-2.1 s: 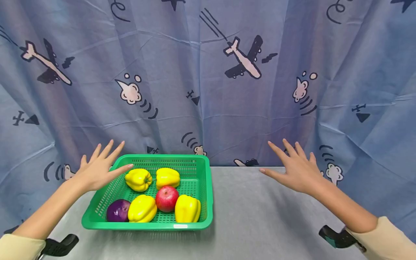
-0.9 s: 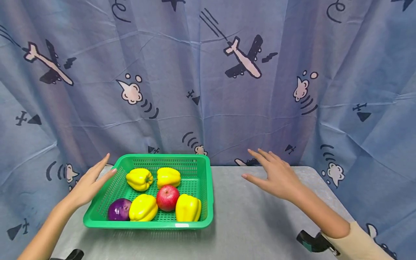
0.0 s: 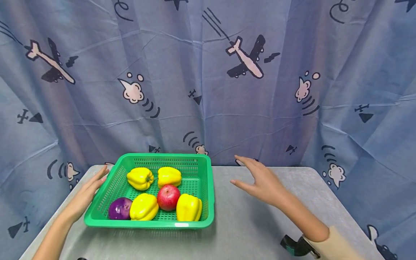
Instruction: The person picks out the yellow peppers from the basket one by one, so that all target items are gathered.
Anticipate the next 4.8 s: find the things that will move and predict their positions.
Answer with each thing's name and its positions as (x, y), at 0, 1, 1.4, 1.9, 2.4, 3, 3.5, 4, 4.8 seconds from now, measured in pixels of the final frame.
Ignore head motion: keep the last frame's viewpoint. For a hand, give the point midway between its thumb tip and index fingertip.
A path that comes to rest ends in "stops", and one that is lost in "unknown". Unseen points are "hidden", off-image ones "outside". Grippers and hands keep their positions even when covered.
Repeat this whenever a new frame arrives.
left hand: (114, 171) (111, 181) stops
right hand: (240, 168) (222, 177) (218, 179) (212, 181) (204, 183) (197, 188) (190, 189) (185, 194) (187, 203)

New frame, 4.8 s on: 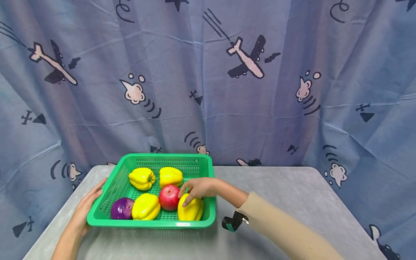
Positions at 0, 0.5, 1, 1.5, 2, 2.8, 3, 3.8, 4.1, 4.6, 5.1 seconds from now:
yellow bell pepper: (190, 208) (189, 209) (188, 207) (185, 205) (184, 202) (185, 198) (186, 197) (191, 192) (194, 191) (199, 188) (202, 186)
right hand: (188, 202) (189, 204) (188, 202) (186, 199) (186, 192) (192, 187) (193, 185) (198, 181) (202, 179) (207, 176) (211, 174)

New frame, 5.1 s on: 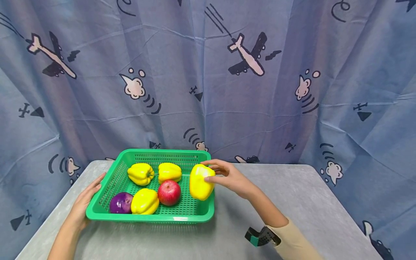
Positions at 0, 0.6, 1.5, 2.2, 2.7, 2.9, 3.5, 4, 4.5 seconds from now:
yellow bell pepper: (202, 182) (209, 180) (220, 175) (225, 173) (232, 170) (233, 170) (235, 174) (236, 177) (236, 178)
right hand: (210, 170) (218, 169) (229, 165) (235, 163) (241, 161) (243, 161) (245, 164) (246, 167) (246, 168)

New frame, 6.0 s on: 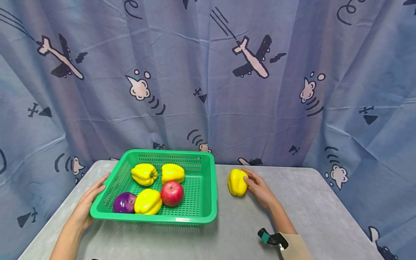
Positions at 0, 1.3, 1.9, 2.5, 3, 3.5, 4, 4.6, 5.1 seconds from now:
right hand: (249, 172) (256, 178) (255, 183) (251, 184) (248, 184) (243, 185) (241, 184) (231, 187) (225, 183)

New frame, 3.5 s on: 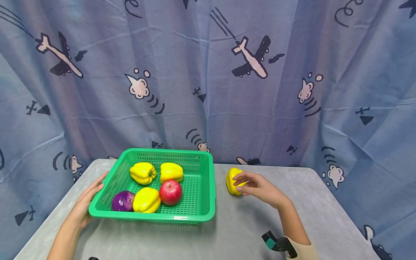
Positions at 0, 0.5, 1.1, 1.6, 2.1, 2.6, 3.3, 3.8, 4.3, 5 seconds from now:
right hand: (242, 184) (239, 183) (229, 186) (223, 182) (211, 175) (199, 174) (184, 173) (174, 178) (168, 180) (161, 183)

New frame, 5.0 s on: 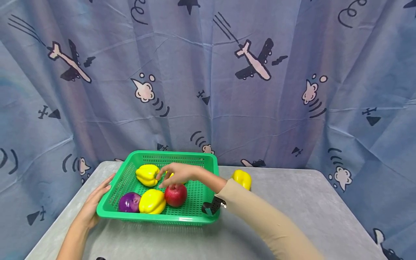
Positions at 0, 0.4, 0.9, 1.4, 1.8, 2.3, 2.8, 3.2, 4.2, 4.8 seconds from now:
yellow bell pepper: (153, 202) (153, 202) (153, 202) (153, 202) (153, 202) (152, 202) (152, 201) (151, 198) (151, 195) (151, 190)
right hand: (166, 184) (164, 184) (161, 188) (160, 195) (160, 196) (159, 197) (159, 195) (159, 192) (158, 187) (160, 183)

